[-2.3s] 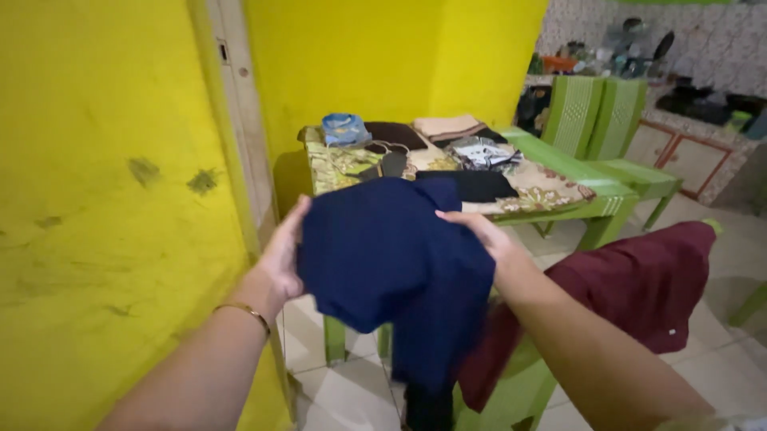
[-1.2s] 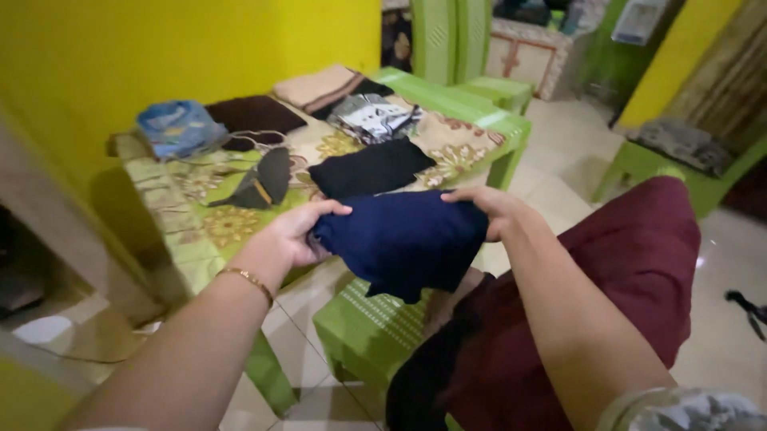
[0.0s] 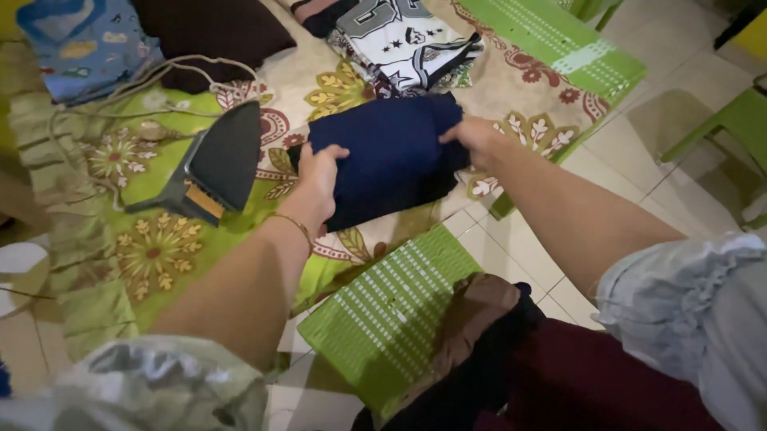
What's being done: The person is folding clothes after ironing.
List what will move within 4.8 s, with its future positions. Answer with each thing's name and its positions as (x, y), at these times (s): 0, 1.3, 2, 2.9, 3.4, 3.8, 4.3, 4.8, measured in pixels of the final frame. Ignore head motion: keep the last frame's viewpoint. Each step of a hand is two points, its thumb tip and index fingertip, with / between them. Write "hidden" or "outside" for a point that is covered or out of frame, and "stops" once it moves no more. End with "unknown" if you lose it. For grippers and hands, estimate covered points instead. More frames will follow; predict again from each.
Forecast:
navy blue garment: (386, 153) (357, 177) stops
black leggings: (479, 377) (479, 377) outside outside hidden hidden hidden hidden
left hand: (346, 150)/(314, 140) (426, 264)/(436, 251) (429, 430)/(397, 338) outside unknown
right hand: (441, 140)/(437, 125) (473, 334)/(479, 328) (518, 333)/(514, 311) outside/(452, 430) unknown

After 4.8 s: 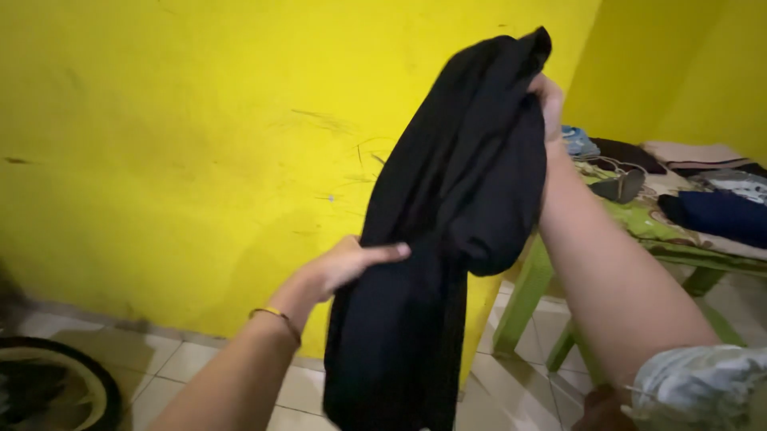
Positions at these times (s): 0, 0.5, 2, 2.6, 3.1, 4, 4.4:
black leggings: (437, 227) (413, 249) (358, 276) (364, 261) (348, 262) (356, 284) (350, 284)
left hand: (403, 252)/(400, 257) (360, 173)/(353, 203) (347, 137)/(370, 151) (311, 139)/(350, 153) (291, 137)/(347, 153) (330, 174)/(366, 193) (301, 154)/(345, 179)
right hand: (527, 79)/(491, 71) (545, 102)/(510, 107) (432, 147)/(386, 166) (426, 132)/(408, 163) (401, 174)/(382, 192) (396, 172)/(399, 177) (402, 175)/(367, 204)

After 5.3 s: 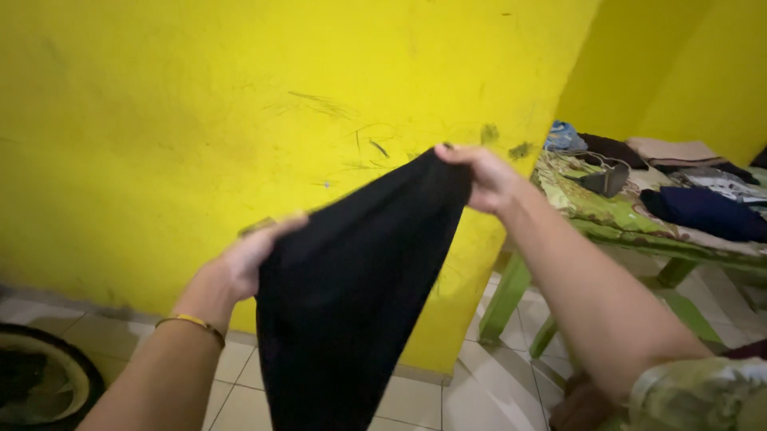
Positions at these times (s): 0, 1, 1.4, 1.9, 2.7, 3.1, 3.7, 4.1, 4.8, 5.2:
black leggings: (348, 293) (413, 305) (387, 290) (382, 291) (386, 309) (390, 288) (402, 283) (384, 282) stops
left hand: (301, 215)/(313, 225) (408, 247)/(416, 261) (382, 256)/(388, 263) (367, 260)/(352, 264) (349, 221)/(349, 223) (370, 241)/(352, 238) (353, 220)/(350, 230) (364, 233)/(355, 217) (339, 204)/(320, 205) (346, 208)/(346, 214)
right hand: (435, 150)/(425, 154) (461, 170)/(446, 162) (450, 157)/(433, 144) (455, 172)/(448, 157) (456, 198)/(443, 201) (443, 136)/(437, 138) (461, 123)/(452, 119) (476, 107)/(461, 111) (493, 118)/(488, 108) (468, 104)/(461, 117)

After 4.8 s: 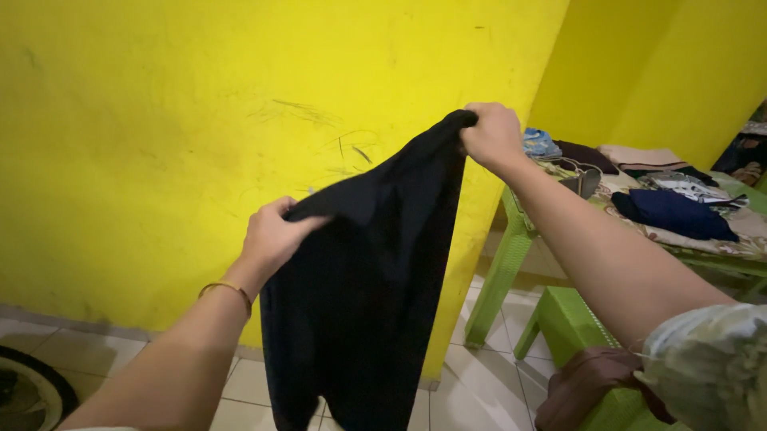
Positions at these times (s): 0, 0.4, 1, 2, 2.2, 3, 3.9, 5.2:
black leggings: (363, 281) (369, 283) (394, 279) (370, 271) (379, 270) (410, 275) (385, 294) (382, 315)
left hand: (320, 212)/(302, 213) (327, 216)/(328, 223) (326, 195)/(354, 203) (360, 205)/(337, 199) (353, 193)/(358, 197) (400, 148)/(429, 158) (286, 195)/(339, 220) (371, 224)/(378, 230)
right hand: (467, 127)/(461, 118) (443, 114)/(437, 127) (433, 135)/(430, 149) (398, 153)/(384, 139) (410, 135)/(399, 128) (443, 195)/(443, 193) (421, 180)/(391, 192) (408, 247)/(399, 242)

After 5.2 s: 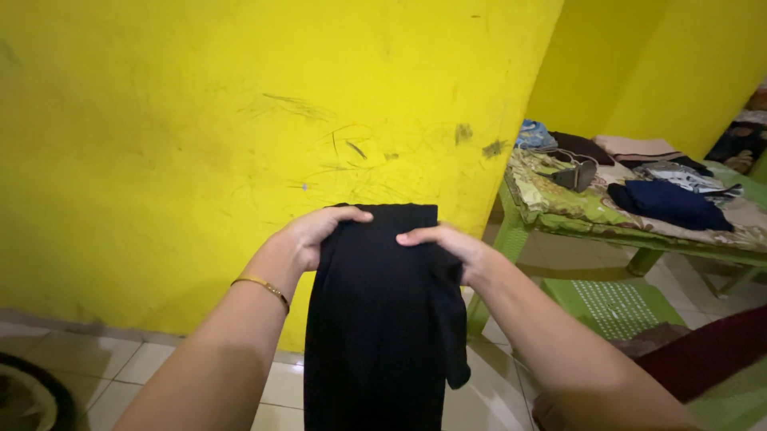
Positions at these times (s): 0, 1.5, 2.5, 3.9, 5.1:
black leggings: (378, 311) (403, 255) (603, 258) (691, 234) (687, 209)
left hand: (365, 219)/(372, 225) (366, 202)/(427, 214) (581, 199)/(609, 224) (697, 203)/(669, 194) (734, 263)/(743, 266)
right hand: (403, 243)/(394, 238) (413, 272)/(414, 214) (671, 263)/(620, 261) (743, 221)/(722, 217) (706, 397)/(700, 410)

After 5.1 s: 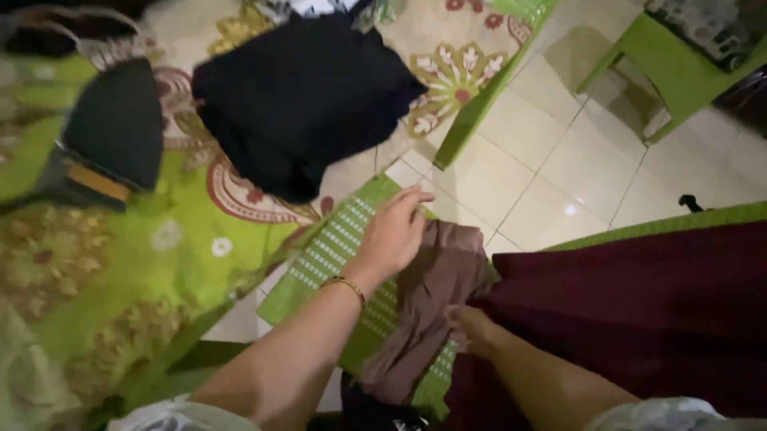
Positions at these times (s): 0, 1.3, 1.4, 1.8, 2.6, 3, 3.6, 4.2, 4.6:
light brown garment: (429, 299) (358, 394) (349, 386) (341, 400) outside outside outside outside outside
left hand: (419, 210)/(430, 198) outside outside outside unknown
right hand: (447, 311)/(446, 311) outside outside outside unknown

